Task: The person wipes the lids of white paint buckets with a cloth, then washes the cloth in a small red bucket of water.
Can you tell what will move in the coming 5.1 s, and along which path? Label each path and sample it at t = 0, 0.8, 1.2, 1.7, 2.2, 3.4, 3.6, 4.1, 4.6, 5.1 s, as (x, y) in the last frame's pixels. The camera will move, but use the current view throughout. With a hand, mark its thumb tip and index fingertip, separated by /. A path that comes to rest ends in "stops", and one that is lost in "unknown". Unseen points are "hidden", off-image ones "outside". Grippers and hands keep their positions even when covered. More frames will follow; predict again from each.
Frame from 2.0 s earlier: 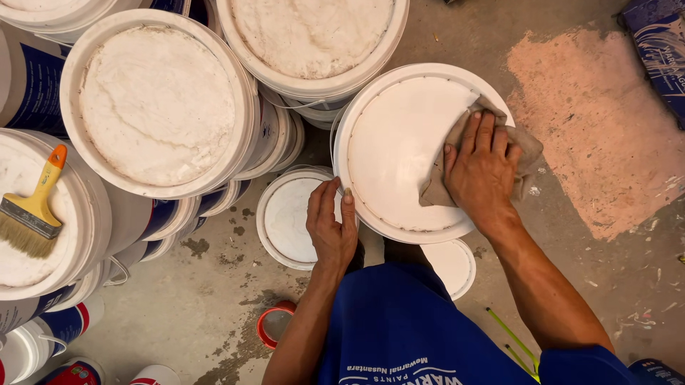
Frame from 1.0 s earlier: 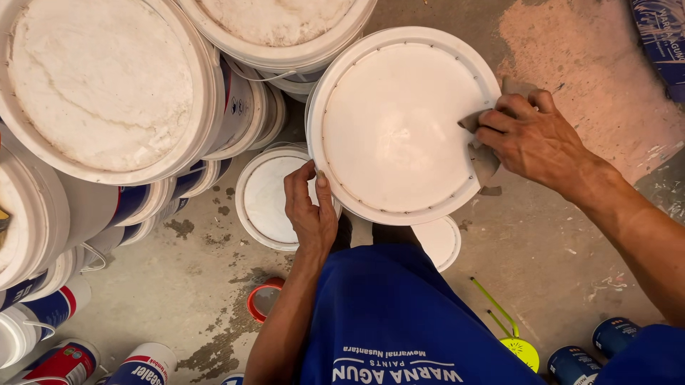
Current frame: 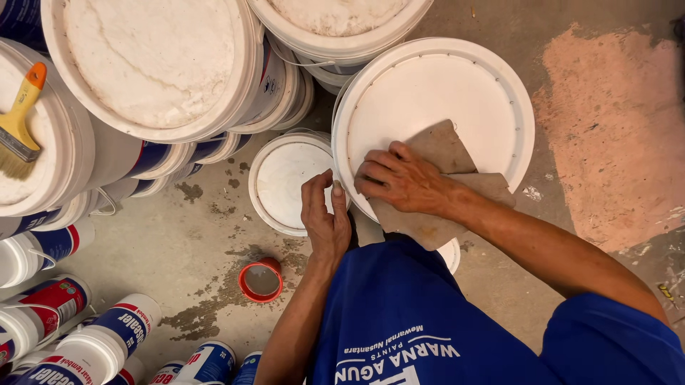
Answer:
gray-brown cloth: (441, 184) (413, 153) (452, 185) (402, 151) (385, 159) (493, 117) (479, 163) (413, 179) (357, 156) (351, 70)
left hand: (336, 186)/(331, 172) (318, 186)/(312, 174) (331, 180)/(327, 167) (318, 181)/(315, 169) (313, 180)/(313, 171) (322, 169)/(321, 161) (321, 173)/(321, 165) (316, 166)/(319, 156) stops
right hand: (363, 186)/(364, 184) (358, 154)/(364, 156) (446, 215)/(447, 211) (361, 171)/(358, 161) (355, 201)/(325, 180) (460, 139)/(480, 99) (436, 203)/(449, 163) (417, 226)/(392, 204) (373, 208)/(345, 186) (372, 128)/(346, 100)

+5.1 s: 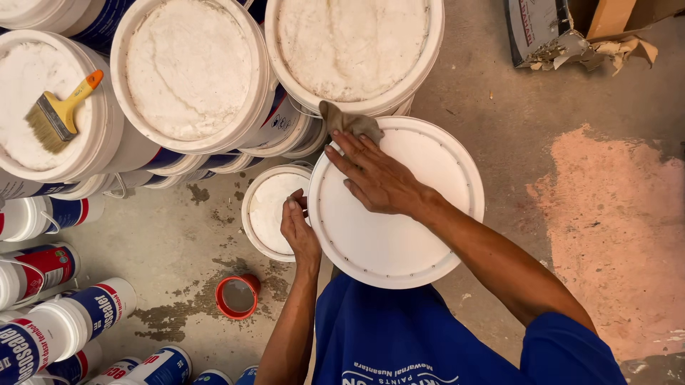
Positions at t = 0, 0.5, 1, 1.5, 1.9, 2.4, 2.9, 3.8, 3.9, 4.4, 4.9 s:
gray-brown cloth: (350, 125) (434, 167) (437, 190) (405, 241) (463, 203) (333, 116) (350, 29) stops
white lidded paint bucket: (396, 201) (396, 201) (396, 201) (396, 201) (396, 201) (396, 201) (397, 202) (477, 350) outside outside (456, 382)
left hand: (289, 203)/(303, 193) (291, 204)/(299, 194) (293, 200)/(301, 186) (275, 206)/(287, 193) (284, 193)/(295, 183) (297, 188)/(311, 183) (339, 144)/(335, 147) (383, 298)/(363, 276) (390, 304)/(371, 286) (425, 341)/(406, 325) (430, 346)/(422, 320)
right hand: (344, 179)/(324, 152) (444, 164)/(452, 123) (433, 169)/(461, 135) (389, 290)/(375, 268) (432, 220)/(440, 213) (362, 93)/(369, 79) (452, 230)/(478, 237) (488, 346)/(464, 321) outside/(473, 352) outside outside

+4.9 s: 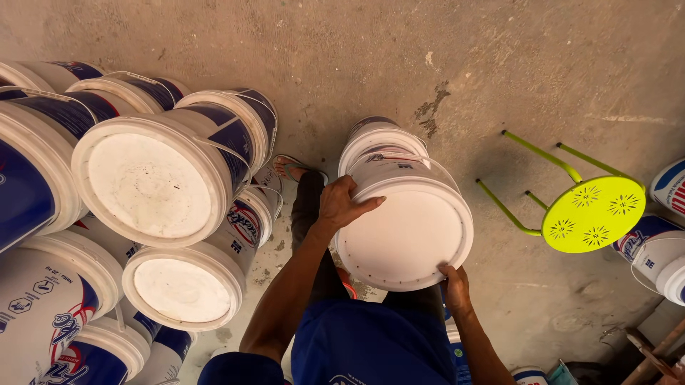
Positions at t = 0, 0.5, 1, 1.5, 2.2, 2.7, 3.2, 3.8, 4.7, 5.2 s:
gray-brown cloth: outside outside outside outside (58, 261) (150, 210) (164, 178) (164, 213) (155, 211) (170, 206)
white lidded paint bucket: (402, 222) (402, 219) (301, 248) stops
left hand: (380, 202)/(354, 192) (390, 196)/(358, 186) (230, 230)/(216, 212) outside outside/(35, 279) (115, 236)/(101, 226) (162, 292)/(158, 289) (180, 297)/(175, 297) (109, 263)/(110, 260) (111, 257)/(114, 256)
right hand: (442, 266)/(442, 254) (428, 268)/(426, 256) (325, 196)/(335, 178) outside (101, 260)/(103, 182) (144, 185)/(159, 167) (123, 176)/(123, 146) (178, 255)/(157, 253) (156, 250)/(145, 242) (148, 243)/(153, 238)

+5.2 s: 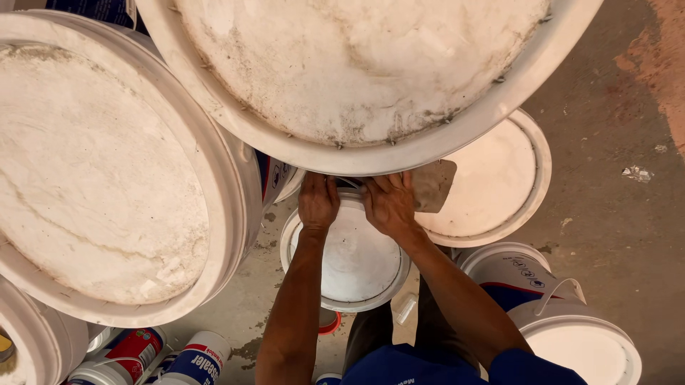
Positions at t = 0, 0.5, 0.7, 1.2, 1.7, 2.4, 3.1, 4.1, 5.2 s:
gray-brown cloth: (426, 185) (432, 189) (488, 169) (473, 142) (511, 176) (483, 177) (484, 159) (416, 153) (399, 182)
left hand: (331, 173)/(328, 172) (326, 173)/(324, 173) (325, 177)/(321, 168) (326, 180)/(322, 183) (323, 178)/(322, 185) (323, 190)/(318, 183) (326, 175)/(319, 181) (326, 177)/(320, 177) (327, 182)/(322, 186)
right hand: (362, 189)/(363, 185) (419, 156)/(418, 144) (520, 118)/(523, 109) (495, 116)/(504, 90) (527, 189)/(553, 160) (468, 188)/(515, 163) (489, 169)/(504, 136) (424, 145)/(410, 139) (402, 188)/(395, 185)

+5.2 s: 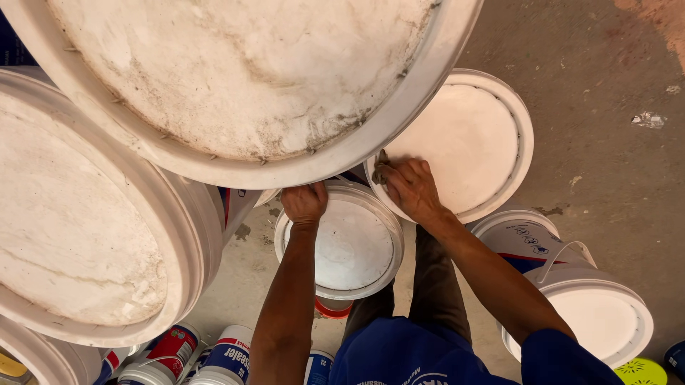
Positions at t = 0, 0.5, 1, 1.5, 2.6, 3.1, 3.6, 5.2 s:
gray-brown cloth: (383, 169) (385, 155) (446, 206) (456, 204) (467, 112) (482, 189) (459, 102) (423, 190)
right hand: (387, 175)/(379, 172) (386, 157)/(380, 164) (455, 207)/(459, 211) (460, 202)/(465, 208) (467, 112)/(489, 94) (491, 198)/(503, 179) (464, 117)/(465, 87) (392, 201)/(385, 189)

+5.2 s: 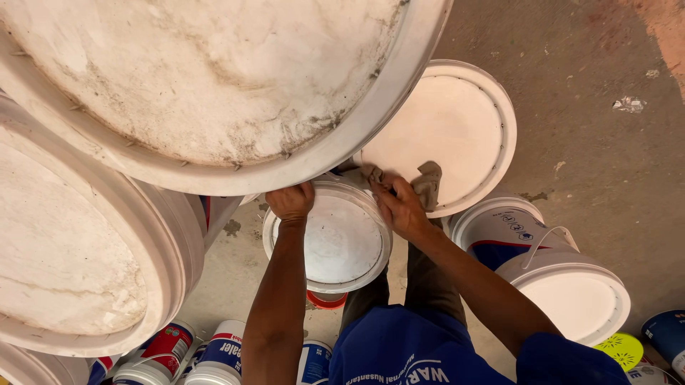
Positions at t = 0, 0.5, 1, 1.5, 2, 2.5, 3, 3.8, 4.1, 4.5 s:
gray-brown cloth: (407, 184) (409, 159) (421, 154) (481, 123) (447, 130) (483, 97) (479, 143) (449, 195) (514, 117) (440, 169)
left hand: (301, 180)/(291, 173) (301, 179)/(289, 171) (304, 175)/(292, 168) (296, 169)/(292, 172) (295, 168)/(291, 174) (295, 174)/(290, 176) (293, 167)/(291, 172) (292, 170)/(290, 170) (288, 168)/(286, 171) (312, 195)/(298, 190)
right hand: (376, 196)/(369, 185) (345, 180)/(347, 179) (350, 170)/(355, 167) (497, 108)/(511, 108) (457, 74)/(464, 54) (433, 118)/(473, 97) (472, 150)/(490, 127) (455, 198)/(459, 174) (508, 138)/(522, 111) (437, 197)/(444, 181)

